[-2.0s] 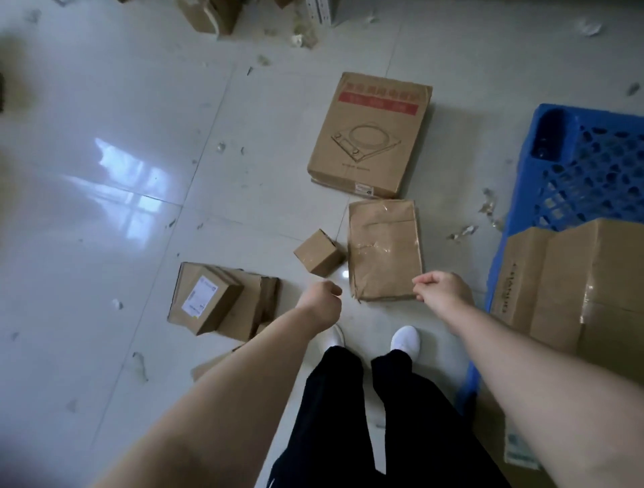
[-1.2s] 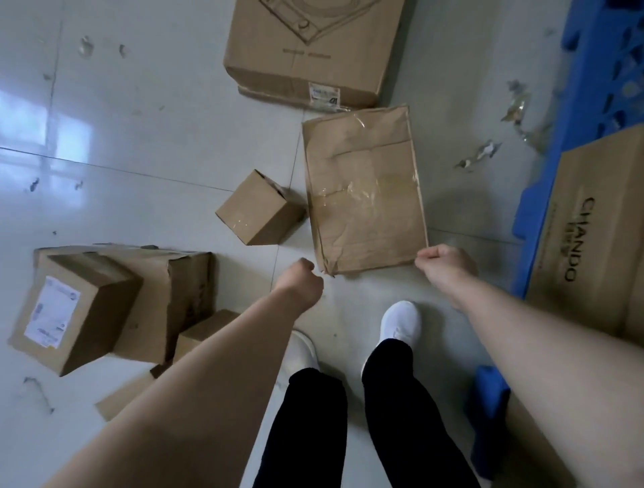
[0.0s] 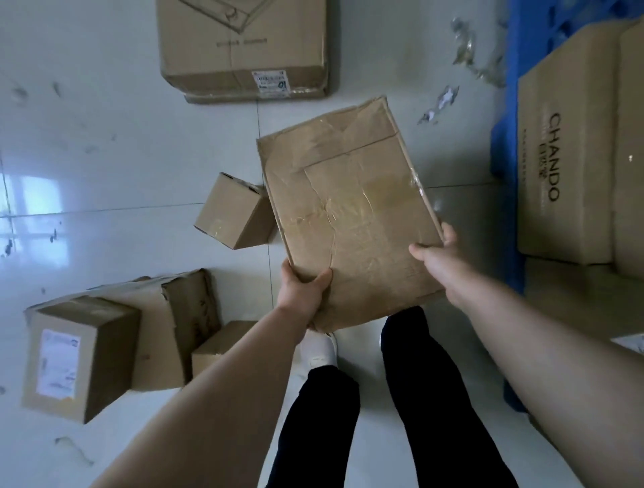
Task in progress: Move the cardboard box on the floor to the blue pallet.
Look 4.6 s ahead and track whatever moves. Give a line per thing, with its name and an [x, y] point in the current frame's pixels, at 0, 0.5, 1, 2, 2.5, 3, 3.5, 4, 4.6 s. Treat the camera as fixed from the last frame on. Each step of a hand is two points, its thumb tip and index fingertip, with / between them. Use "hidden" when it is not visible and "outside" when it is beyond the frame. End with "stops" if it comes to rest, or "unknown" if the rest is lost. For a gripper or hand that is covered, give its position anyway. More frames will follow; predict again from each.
worn taped cardboard box: [349, 214] [417, 339] outside outside outside stops
left hand: [330, 267]/[300, 258] [354, 400]/[303, 345] outside outside outside outside outside outside [129, 429]/[127, 427]
right hand: [410, 247]/[431, 225] [492, 392]/[527, 353] outside outside outside outside outside outside [139, 342]/[142, 321]

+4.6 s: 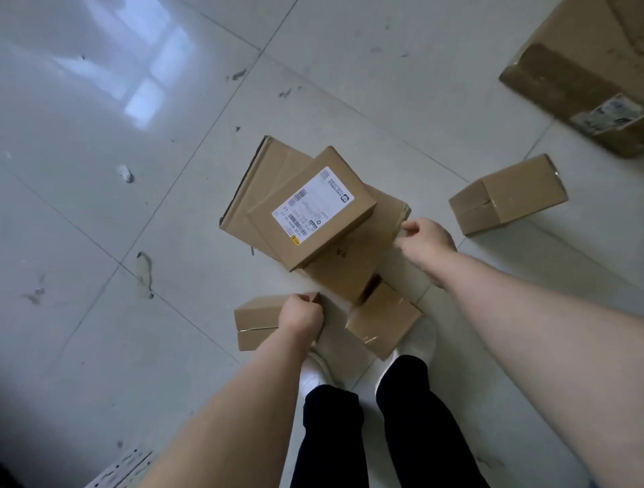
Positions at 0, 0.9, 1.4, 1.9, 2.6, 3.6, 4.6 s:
cardboard box marked V4: [332, 236] [347, 238] [387, 233] [452, 267] outside hidden outside
small taped box with large shipping label: [312, 208] [287, 182] [287, 104] stops
left hand: [313, 305]/[312, 302] [324, 258]/[313, 273] [344, 229]/[319, 249] [441, 269]/[338, 261] unknown
right hand: [401, 240]/[403, 223] [377, 194]/[399, 186] [466, 175]/[473, 176] outside unknown

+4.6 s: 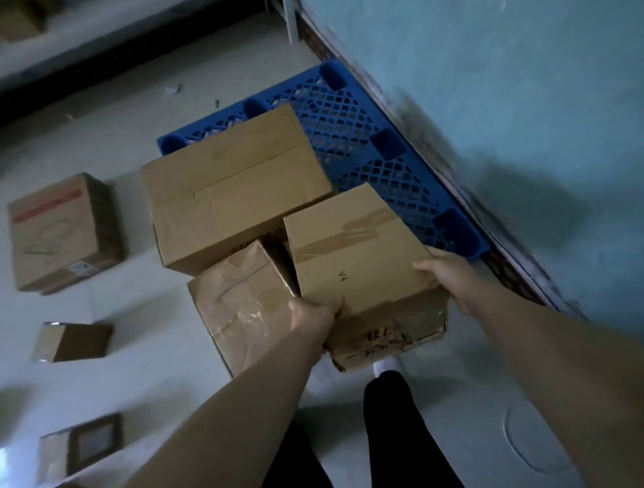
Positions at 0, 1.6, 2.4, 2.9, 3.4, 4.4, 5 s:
cardboard box marked V4: [362, 274] [332, 231] stops
left hand: [340, 294]/[311, 300] [246, 357]/[243, 340] outside outside outside outside [20, 251]/[19, 256]
right hand: [413, 263]/[409, 250] [307, 308]/[300, 310] outside outside outside outside [74, 223]/[89, 219]

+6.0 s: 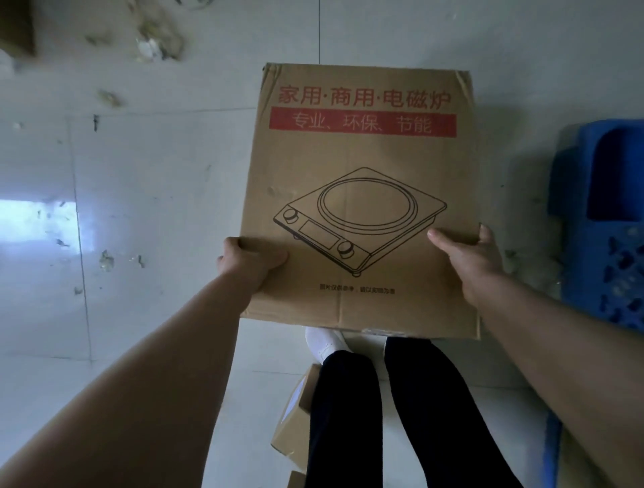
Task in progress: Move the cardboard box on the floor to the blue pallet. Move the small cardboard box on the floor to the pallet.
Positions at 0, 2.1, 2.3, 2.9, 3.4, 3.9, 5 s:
induction cooker box with red print: [362, 201] hidden outside stops

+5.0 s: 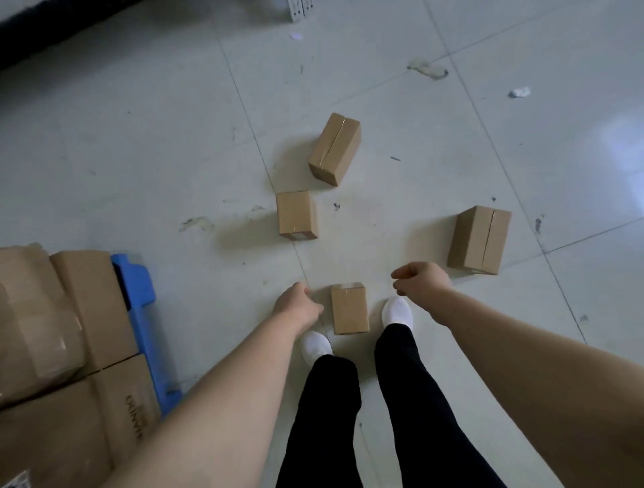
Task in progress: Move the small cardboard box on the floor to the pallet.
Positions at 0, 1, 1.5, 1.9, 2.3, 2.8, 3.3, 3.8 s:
small cardboard box with label: [350, 308] [346, 305] [283, 299] [254, 277] [247, 254] [229, 260] [135, 274] outside
small cardboard box with label: [297, 214] [297, 214] [297, 214] [297, 214] [295, 210] [288, 211] [217, 217] [31, 220]
left hand: [319, 304]/[308, 290] [368, 301]/[335, 279] [297, 289]/[267, 274] [264, 266]/[234, 256] [258, 240]/[229, 235] [238, 245]/[206, 240] [139, 257]/[85, 253] outside
right hand: [400, 284]/[391, 277] [374, 271]/[366, 270] [324, 258]/[318, 254] [291, 226]/[305, 205] [274, 219]/[311, 190] [274, 223]/[301, 181] [199, 242]/[220, 159] outside

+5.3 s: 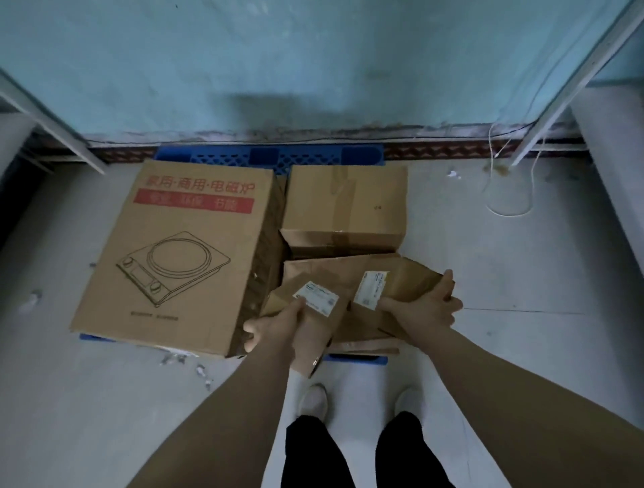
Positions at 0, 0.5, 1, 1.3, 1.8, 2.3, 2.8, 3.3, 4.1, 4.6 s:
small cardboard box with label: [302, 322] [301, 294] [310, 294] [291, 292] [305, 278] [305, 278] hidden hidden hidden hidden
small cardboard box with label: [397, 295] [379, 287] [365, 282] [352, 286] [353, 273] [353, 273] hidden hidden hidden hidden
left hand: [307, 291]/[260, 316] [301, 321]/[290, 324] [313, 317]/[312, 301] [316, 318]/[317, 315] [387, 331]/[389, 331] outside outside outside outside outside

